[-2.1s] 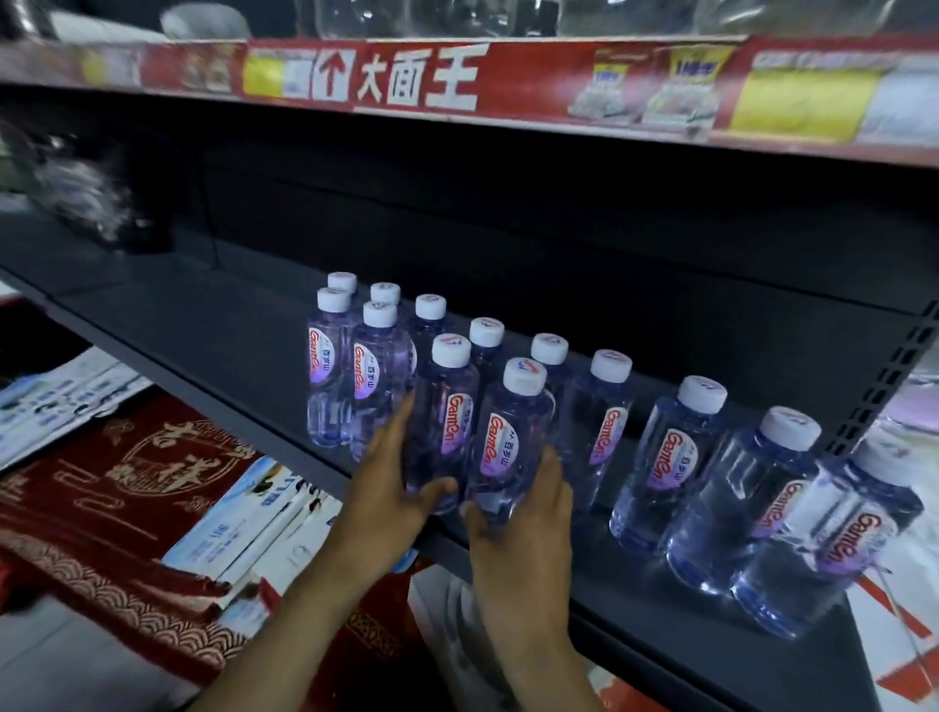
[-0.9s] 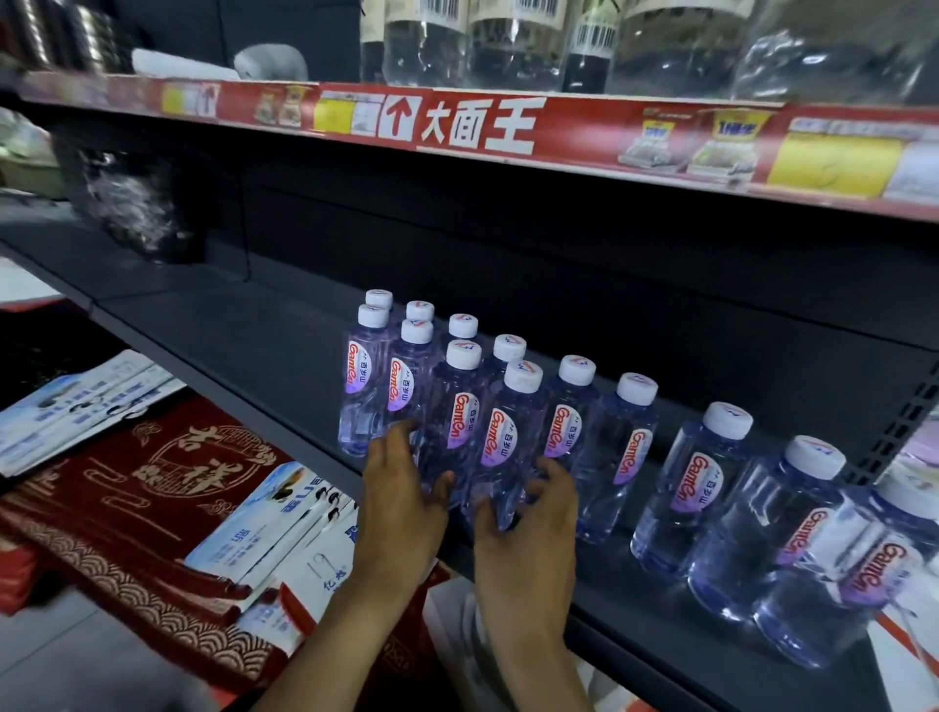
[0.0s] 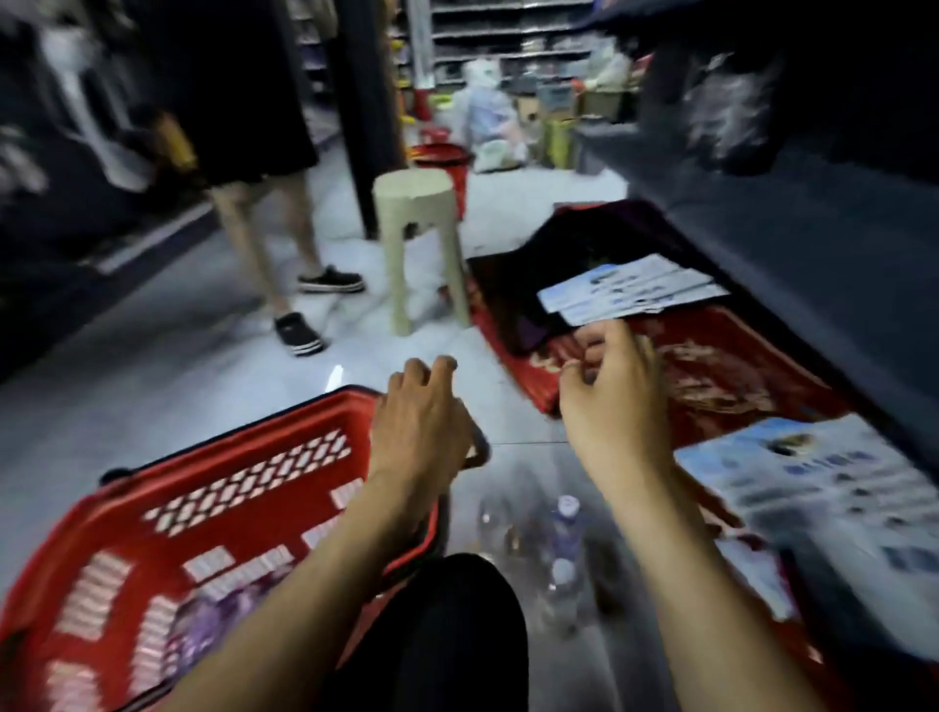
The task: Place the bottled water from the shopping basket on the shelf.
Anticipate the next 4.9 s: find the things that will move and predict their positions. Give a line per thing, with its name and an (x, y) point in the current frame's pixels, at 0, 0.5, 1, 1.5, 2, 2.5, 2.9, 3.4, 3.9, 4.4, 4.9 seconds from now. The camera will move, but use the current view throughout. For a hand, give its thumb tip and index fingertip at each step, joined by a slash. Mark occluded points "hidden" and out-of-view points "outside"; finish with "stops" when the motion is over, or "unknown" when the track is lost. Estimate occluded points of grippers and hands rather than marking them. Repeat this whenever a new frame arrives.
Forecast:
Ganten water bottle: hidden (228, 633) (240, 630) (254, 610) (273, 424) (541, 396) outside hidden hidden outside outside
Ganten water bottle: hidden (334, 548) (360, 566) (353, 557) (335, 423) (634, 451) outside hidden hidden hidden hidden
left hand: (454, 406)/(448, 368) (216, 553)/(220, 552) (250, 623)/(242, 628) (277, 619)/(262, 616) (295, 430)/(300, 421) (561, 428)/(570, 379) outside unknown
right hand: (576, 367)/(577, 337) (317, 475)/(310, 472) (349, 563)/(358, 548) (326, 557)/(343, 553) (318, 414)/(326, 431) (650, 440)/(600, 423) outside unknown

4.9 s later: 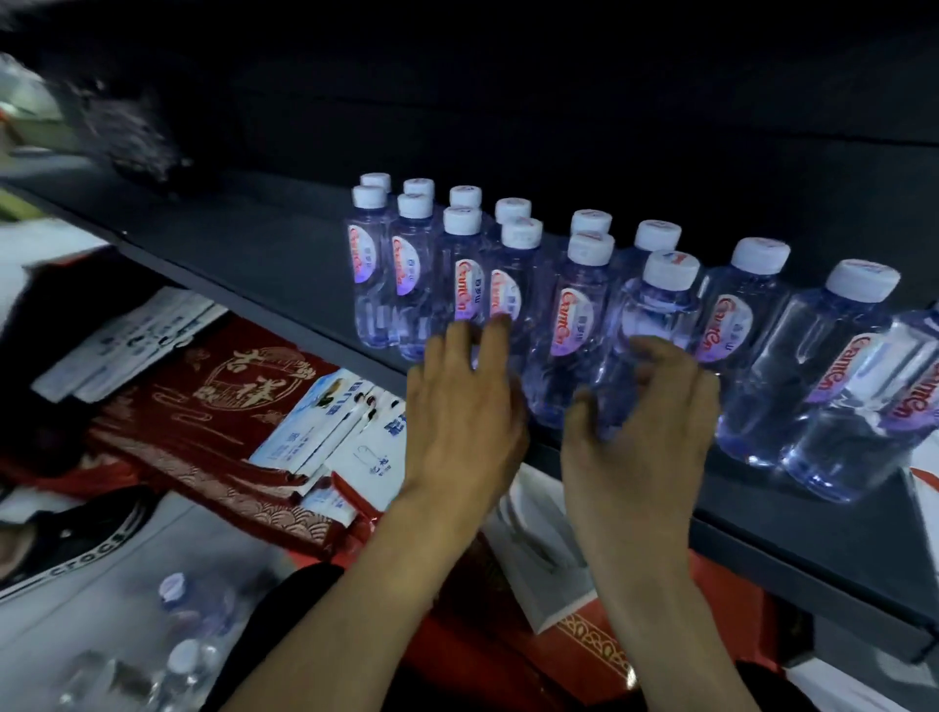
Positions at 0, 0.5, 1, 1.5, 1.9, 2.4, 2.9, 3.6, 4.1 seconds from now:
Ganten water bottle: outside outside outside outside outside outside outside outside (203, 333)
Ganten water bottle: hidden hidden outside outside outside outside outside outside (332, 376)
left hand: (508, 378)/(499, 318) outside outside outside outside outside outside outside (230, 394)/(207, 306)
right hand: (580, 392)/(630, 339) (17, 491)/(18, 463) outside outside outside outside outside outside (269, 408)/(310, 344)

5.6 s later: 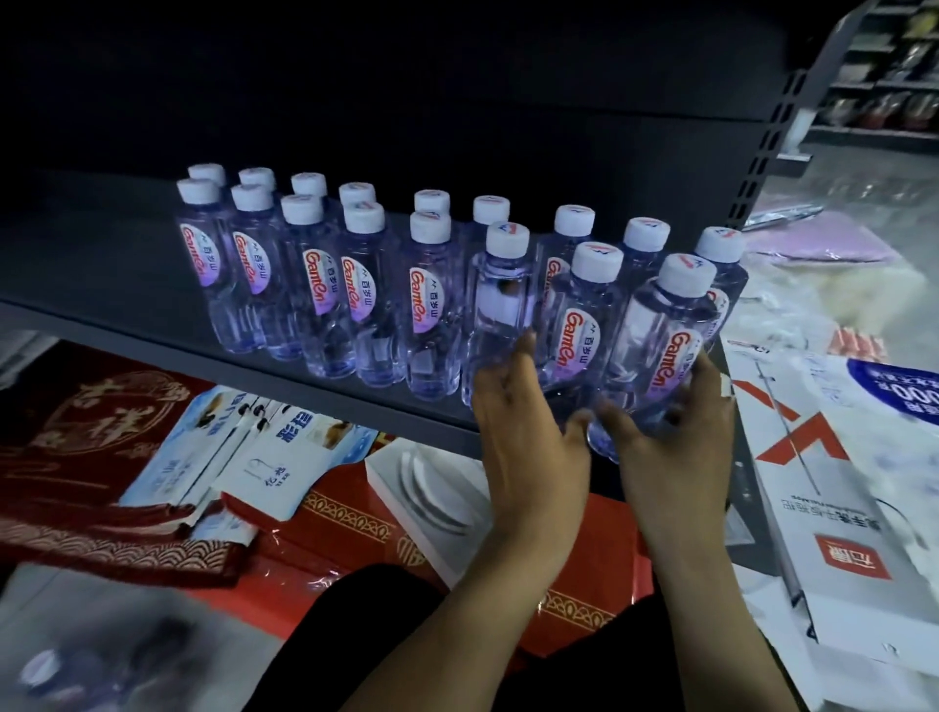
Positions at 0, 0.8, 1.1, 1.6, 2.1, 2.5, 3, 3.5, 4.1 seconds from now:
Ganten water bottle: (575, 338) (554, 321) (554, 321) hidden hidden hidden hidden hidden hidden
Ganten water bottle: (654, 357) (625, 347) (625, 347) hidden hidden hidden hidden hidden hidden
left hand: (590, 402)/(532, 327) (556, 387)/(528, 352) (370, 365)/(357, 328) outside unknown
right hand: (594, 397)/(666, 340) (575, 386)/(656, 357) (487, 379)/(504, 339) outside unknown

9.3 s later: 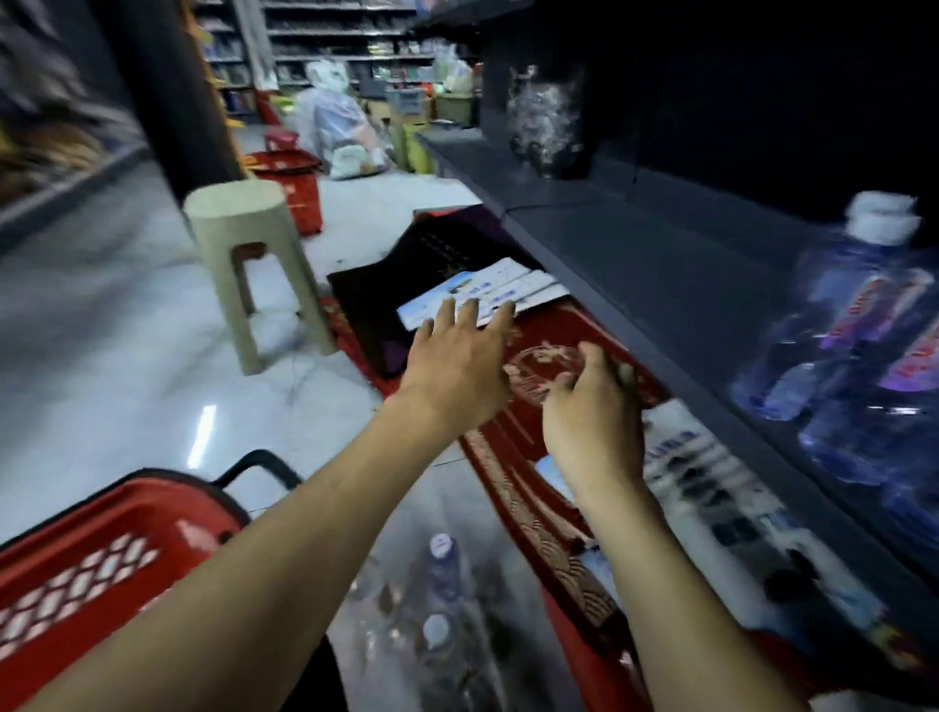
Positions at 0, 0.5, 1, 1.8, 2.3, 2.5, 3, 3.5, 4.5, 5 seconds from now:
Ganten water bottle: hidden outside outside outside (70, 710) outside outside hidden hidden hidden
Ganten water bottle: hidden outside outside outside (143, 672) (85, 591) (128, 423) hidden hidden hidden
left hand: (498, 368)/(507, 291) (15, 556)/(22, 499) outside outside outside/(99, 706) outside/(45, 609) unknown
right hand: (572, 374)/(583, 339) (156, 494)/(152, 466) (105, 692)/(110, 706) outside (151, 699)/(141, 692) (86, 639)/(64, 631) (155, 643)/(142, 499) unknown

